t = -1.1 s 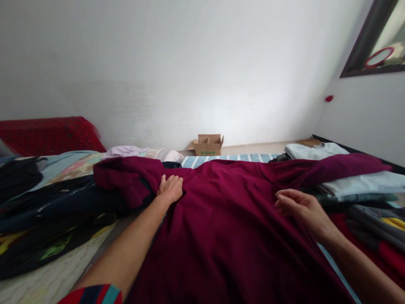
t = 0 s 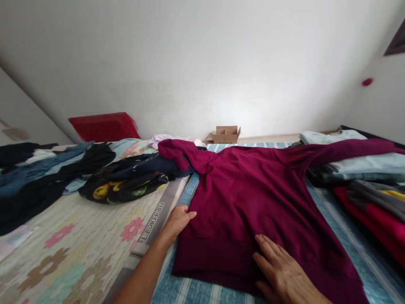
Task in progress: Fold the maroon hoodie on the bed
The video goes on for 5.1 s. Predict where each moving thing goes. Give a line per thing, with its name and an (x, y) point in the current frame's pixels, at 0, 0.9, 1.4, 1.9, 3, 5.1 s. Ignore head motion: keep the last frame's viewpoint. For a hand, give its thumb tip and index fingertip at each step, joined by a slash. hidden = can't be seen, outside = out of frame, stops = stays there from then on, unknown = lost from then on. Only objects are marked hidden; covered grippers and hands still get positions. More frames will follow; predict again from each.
left hand: (196, 213)/(190, 218) (188, 225)/(180, 230) (190, 227)/(181, 233) (188, 229)/(180, 235) (190, 234)/(188, 228) (244, 253)/(245, 257)
right hand: (264, 277)/(253, 259) (261, 293)/outside (299, 185)/(303, 189) (305, 182)/(305, 182) (345, 240)/(337, 239) (328, 285)/(333, 290)

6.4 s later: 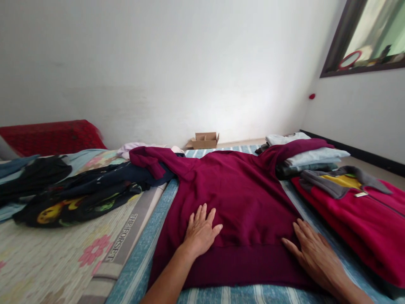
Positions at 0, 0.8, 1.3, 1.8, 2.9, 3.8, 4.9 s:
left hand: (219, 226)/(214, 210) (236, 219)/(234, 208) stops
right hand: (287, 244)/(290, 230) (272, 211)/(270, 210) (279, 205)/(279, 212) (278, 279)/(288, 287) (248, 217)/(247, 223) (273, 210)/(271, 213) (238, 280)/(226, 264)

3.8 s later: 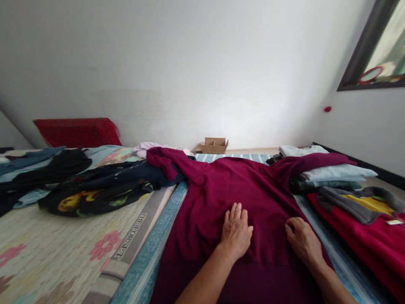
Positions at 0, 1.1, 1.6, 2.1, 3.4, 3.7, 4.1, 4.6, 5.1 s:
left hand: (251, 227)/(246, 211) (255, 223)/(247, 211) (254, 224)/(247, 211) (256, 224)/(244, 208) (195, 218)/(192, 215) unknown
right hand: (288, 225)/(285, 228) (252, 299)/(237, 278) unknown

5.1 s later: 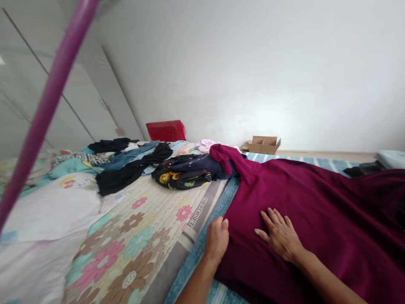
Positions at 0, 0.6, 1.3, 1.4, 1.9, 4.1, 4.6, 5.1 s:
maroon hoodie: (297, 220) (303, 215) (298, 208) (296, 206) (297, 204) (285, 199) stops
left hand: (225, 221)/(228, 227) (237, 198)/(231, 196) (240, 174)/(237, 175) (241, 173)/(238, 175) (247, 174)/(243, 174) (272, 168)/(266, 163) (278, 168)/(270, 163) (278, 168)/(270, 163)
right hand: (255, 230)/(262, 213) (253, 226)/(259, 210) (251, 224)/(257, 207) (251, 224)/(257, 207) (252, 221)/(257, 205) unknown

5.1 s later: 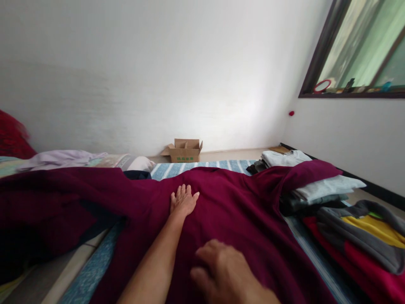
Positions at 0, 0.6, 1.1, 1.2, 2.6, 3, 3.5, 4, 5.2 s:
maroon hoodie: (206, 232) (206, 231) (207, 230) (208, 229) (209, 231) (209, 232) (210, 246) (211, 252) (208, 246)
right hand: (196, 267)/(199, 262) (242, 178)/(245, 178) (244, 176)/(246, 173) (245, 174)/(246, 172) (227, 186)/(233, 184) (233, 192)/(237, 190) (268, 202)/(258, 199) (267, 204)/(262, 205) (261, 209)/(257, 207)

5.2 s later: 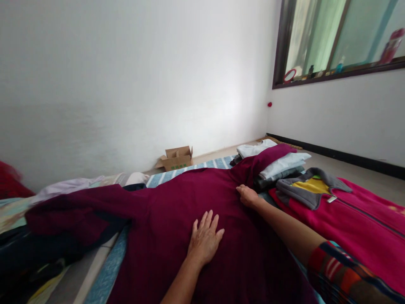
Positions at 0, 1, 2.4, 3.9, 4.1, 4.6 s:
right hand: (239, 194)/(237, 193) (245, 205)/(246, 195) (287, 244)/(286, 232) (305, 272)/(303, 278) (312, 273)/(310, 280) (301, 261)/(294, 263)

